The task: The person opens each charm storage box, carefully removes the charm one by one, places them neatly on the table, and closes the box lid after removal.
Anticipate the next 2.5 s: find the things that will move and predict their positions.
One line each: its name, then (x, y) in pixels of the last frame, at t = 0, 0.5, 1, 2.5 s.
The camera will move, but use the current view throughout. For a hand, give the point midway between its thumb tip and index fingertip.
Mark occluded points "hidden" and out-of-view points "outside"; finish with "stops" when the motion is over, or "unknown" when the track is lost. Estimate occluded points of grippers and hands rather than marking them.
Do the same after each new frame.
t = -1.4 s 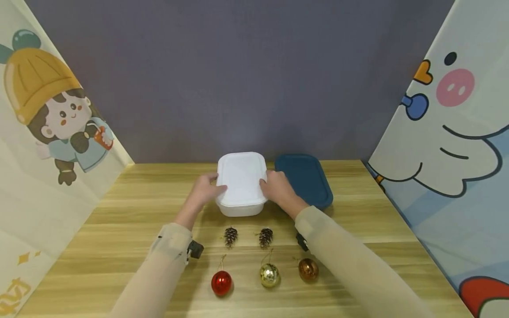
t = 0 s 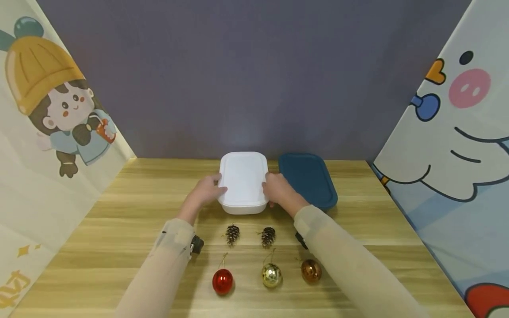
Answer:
left hand: (224, 180) (223, 180) (223, 180) (241, 197)
right hand: (267, 181) (267, 184) (266, 183) (309, 191)

